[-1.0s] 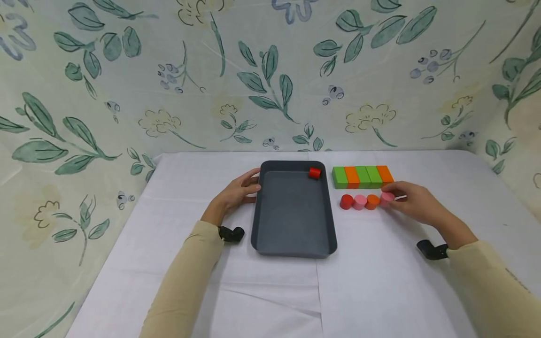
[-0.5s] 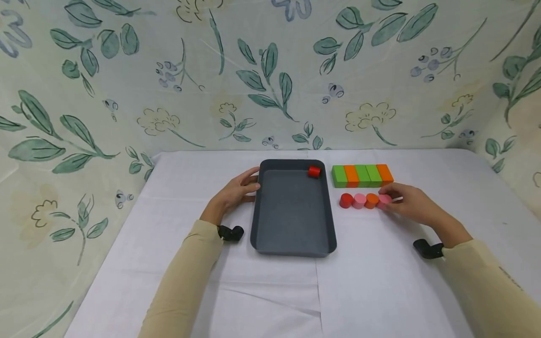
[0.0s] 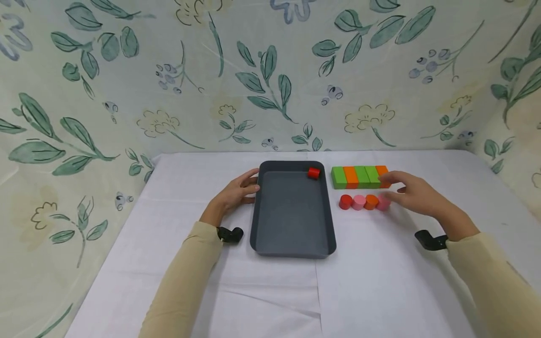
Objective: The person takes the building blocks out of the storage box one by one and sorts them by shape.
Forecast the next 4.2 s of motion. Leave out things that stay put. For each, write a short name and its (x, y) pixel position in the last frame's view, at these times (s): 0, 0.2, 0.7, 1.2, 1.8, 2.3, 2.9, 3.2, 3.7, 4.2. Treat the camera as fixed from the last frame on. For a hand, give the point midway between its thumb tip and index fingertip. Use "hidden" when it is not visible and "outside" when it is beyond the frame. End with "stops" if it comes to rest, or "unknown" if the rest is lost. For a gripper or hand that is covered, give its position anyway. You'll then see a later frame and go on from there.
red cylinder block: (313, 173) (313, 173) (313, 173) (313, 173) (310, 175) (310, 177) (310, 172) (314, 172) (337, 174) (393, 182)
right hand: (385, 188) (376, 182) (348, 176) (321, 175) (316, 177) (315, 176) (312, 174) (315, 174) (341, 176) (394, 185)

